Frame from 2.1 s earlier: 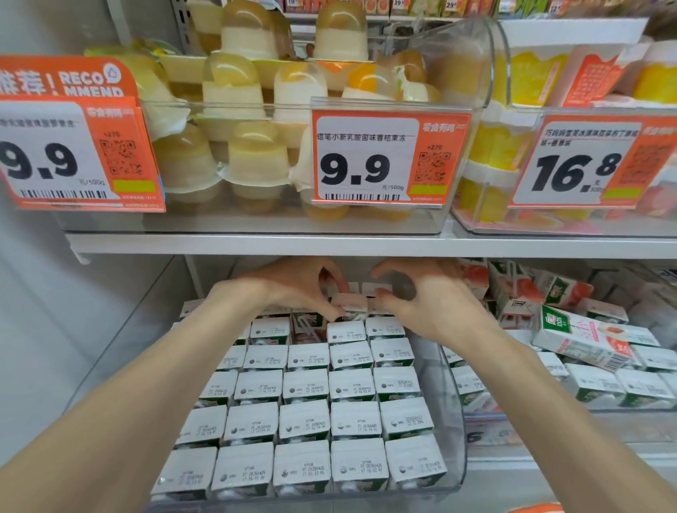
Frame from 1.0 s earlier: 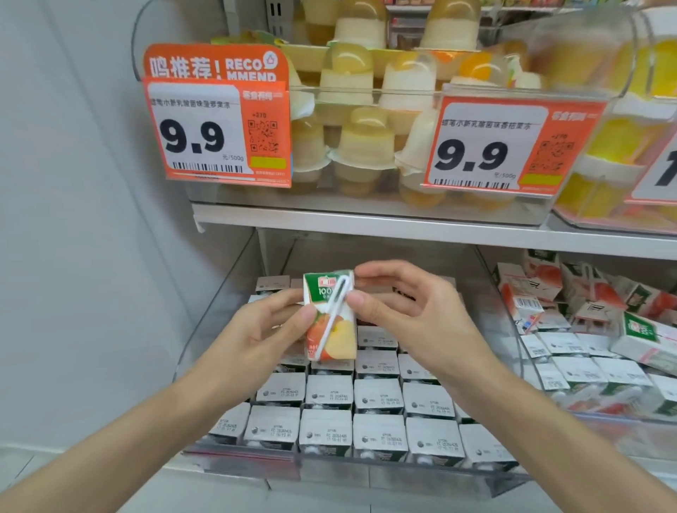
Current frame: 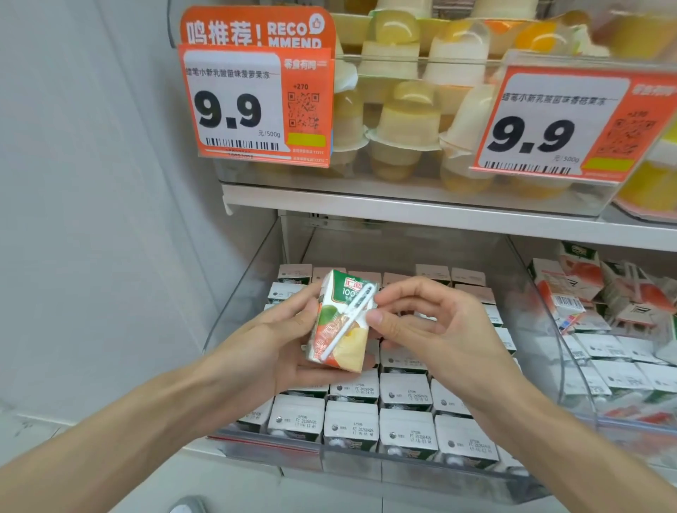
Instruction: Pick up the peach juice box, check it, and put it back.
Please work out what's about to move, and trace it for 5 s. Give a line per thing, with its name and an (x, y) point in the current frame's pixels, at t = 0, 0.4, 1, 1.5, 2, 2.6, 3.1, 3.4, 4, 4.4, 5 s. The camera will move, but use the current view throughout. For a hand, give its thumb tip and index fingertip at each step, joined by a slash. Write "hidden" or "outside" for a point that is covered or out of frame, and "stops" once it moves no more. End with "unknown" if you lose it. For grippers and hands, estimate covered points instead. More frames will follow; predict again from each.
peach juice box: (343, 320) (340, 316) (341, 315) (351, 310) (348, 304) (350, 304) (351, 308) (348, 301) (362, 312) (359, 312) (348, 303)
left hand: (325, 305)/(351, 279) (337, 313)/(357, 303) (336, 322)/(347, 300) (339, 317)/(361, 306) (327, 295)/(338, 286) (326, 310)/(335, 285) (335, 340)/(338, 293) (336, 332)/(337, 284) (333, 300)/(351, 270) (331, 295)/(348, 269) (334, 300)/(342, 266)
right hand: (367, 315)/(374, 303) (349, 320)/(347, 294) (349, 332)/(357, 308) (347, 344)/(357, 306) (351, 333)/(357, 301) (358, 325)/(360, 285) (357, 342)/(361, 296) (355, 331)/(355, 279) (368, 285)/(354, 286) (367, 284)/(351, 299) (350, 301)/(342, 295)

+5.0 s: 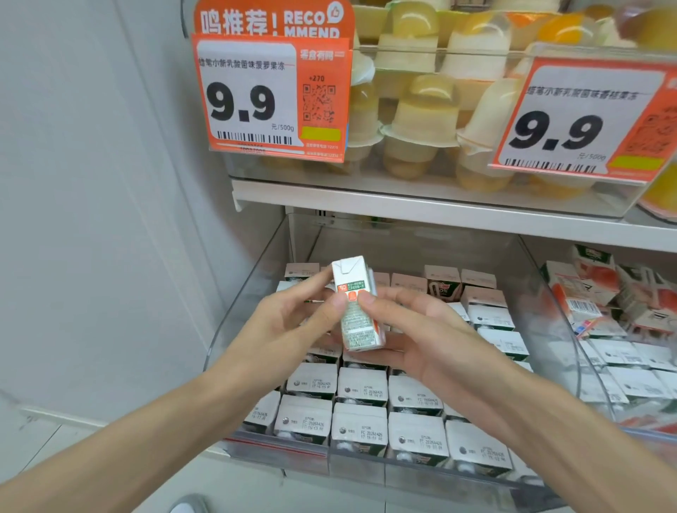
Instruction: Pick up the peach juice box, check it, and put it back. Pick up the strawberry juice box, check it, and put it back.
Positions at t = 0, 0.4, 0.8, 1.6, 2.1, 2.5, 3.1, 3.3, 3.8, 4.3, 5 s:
peach juice box: (358, 304) (347, 294) (336, 298) (453, 266) (465, 277) (447, 289) hidden hidden hidden hidden hidden
red apple juice box: (408, 282) (408, 282) (408, 282) (408, 282) (408, 282) (408, 282) (408, 282) (411, 295) (370, 286) (334, 319) (351, 305)
left hand: (344, 300)/(351, 265) (347, 334)/(341, 258) (355, 327)/(340, 277) (337, 322)/(353, 302) (336, 325)/(356, 314) (336, 326)/(355, 313) (345, 356)/(350, 330) (344, 358)/(349, 332) (354, 336)/(339, 263) (334, 302)/(356, 287) (331, 306)/(344, 272)
right hand: (360, 301)/(351, 295) (352, 337)/(358, 278) (371, 321)/(357, 253) (456, 265)/(456, 228) (461, 273)/(460, 239) (453, 293)/(443, 282) (412, 288)/(413, 263) (399, 302)/(407, 285) (382, 272)/(383, 246) (368, 285)/(361, 269) (361, 299)/(361, 277)

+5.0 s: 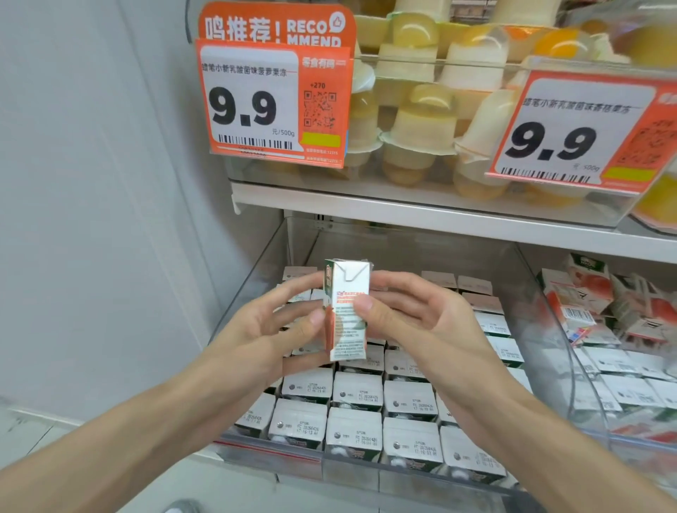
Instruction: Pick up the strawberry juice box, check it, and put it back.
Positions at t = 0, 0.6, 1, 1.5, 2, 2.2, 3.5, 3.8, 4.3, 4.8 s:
red apple juice box: (348, 309) (348, 302) (339, 308) (339, 303) (332, 305) (338, 308) (330, 315) (341, 313) (358, 301) (344, 296)
left hand: (328, 310)/(341, 276) (322, 308)/(338, 287) (330, 315)/(345, 276) (320, 311)/(327, 276) (331, 333)/(329, 291) (331, 343)/(325, 300) (323, 300)/(339, 307) (321, 290)/(332, 262) (325, 307)/(340, 284) (315, 277)/(343, 294)
right hand: (358, 303)/(358, 281) (372, 301)/(368, 287) (348, 327)/(351, 286) (357, 316)/(352, 291) (341, 328)/(340, 291) (347, 325)/(338, 287) (363, 294)/(350, 275) (357, 314)/(346, 288) (360, 334)/(360, 296) (358, 314)/(357, 283)

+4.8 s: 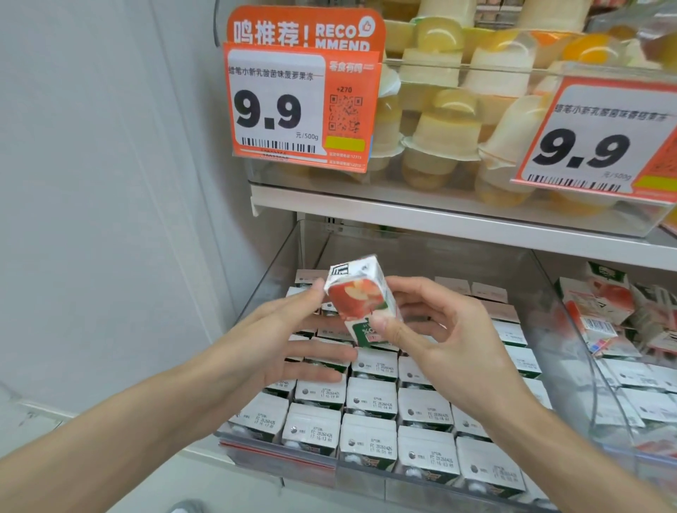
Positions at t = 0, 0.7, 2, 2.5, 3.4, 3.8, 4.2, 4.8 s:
red apple juice box: (362, 301) (361, 315) (418, 305) stops
red apple juice box: (383, 289) (383, 289) (383, 289) (383, 289) (384, 270) (387, 287) (365, 314) (352, 309)
left hand: (331, 281)/(358, 298) (352, 359)/(353, 298) (350, 353)/(359, 323) (349, 354)/(358, 324) (348, 352)/(358, 322) (351, 322)/(352, 278) (348, 319)/(361, 295) (349, 318)/(377, 309)
right hand: (373, 320)/(373, 288) (373, 307)/(372, 284) (419, 305)/(406, 287) (403, 307)/(403, 276) (398, 268)/(395, 250) (412, 266)/(401, 251) (391, 295)/(389, 277) (363, 320)/(364, 289)

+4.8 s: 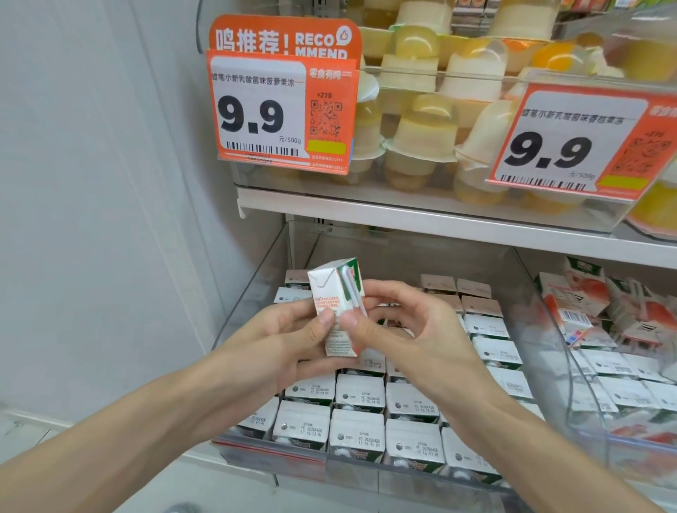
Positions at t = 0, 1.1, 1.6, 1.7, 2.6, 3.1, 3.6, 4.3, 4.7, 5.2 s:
red apple juice box: (338, 307) (349, 310) (346, 311) (341, 315) (347, 323) (345, 318) (358, 313) (367, 316) (353, 305) (372, 318)
left hand: (336, 316)/(364, 306) (329, 317)/(340, 294) (331, 313)/(347, 293) (327, 315)/(338, 293) (339, 329)/(346, 304) (338, 315)/(349, 296) (344, 347)/(349, 302) (341, 313)/(365, 276) (324, 297)/(355, 279) (348, 327)/(370, 280)
right hand: (348, 317)/(350, 288) (363, 311)/(361, 291) (350, 331)/(357, 298) (342, 333)/(346, 307) (334, 351)/(349, 302) (344, 343)/(347, 293) (360, 341)/(368, 303) (379, 292)/(371, 275) (378, 281)/(360, 290) (371, 267)/(340, 319)

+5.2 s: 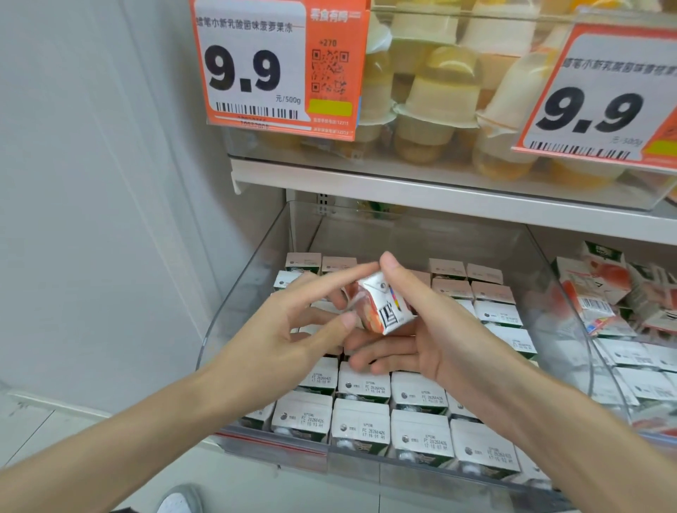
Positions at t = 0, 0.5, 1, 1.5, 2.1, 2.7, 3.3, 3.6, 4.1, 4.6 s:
red apple juice box: (379, 304) (372, 313) (378, 301) (345, 295) (362, 294) (386, 237) (378, 259) (375, 273) (375, 270) hidden
left hand: (352, 313)/(377, 263) (370, 356)/(374, 260) (362, 329)/(341, 226) (341, 311)/(349, 271) (352, 314)/(352, 264) (315, 290)/(332, 259) (308, 289)/(328, 259) (307, 288)/(329, 260) (304, 287)/(320, 251) (302, 286)/(315, 240)
right hand: (378, 248)/(344, 304) (397, 250)/(356, 304) (385, 278)/(346, 294) (365, 322)/(352, 280) (365, 318)/(358, 268) (392, 237)/(403, 227) (382, 266)/(379, 242) (377, 275)/(373, 260) (368, 274)/(361, 238) (343, 251)/(341, 239)

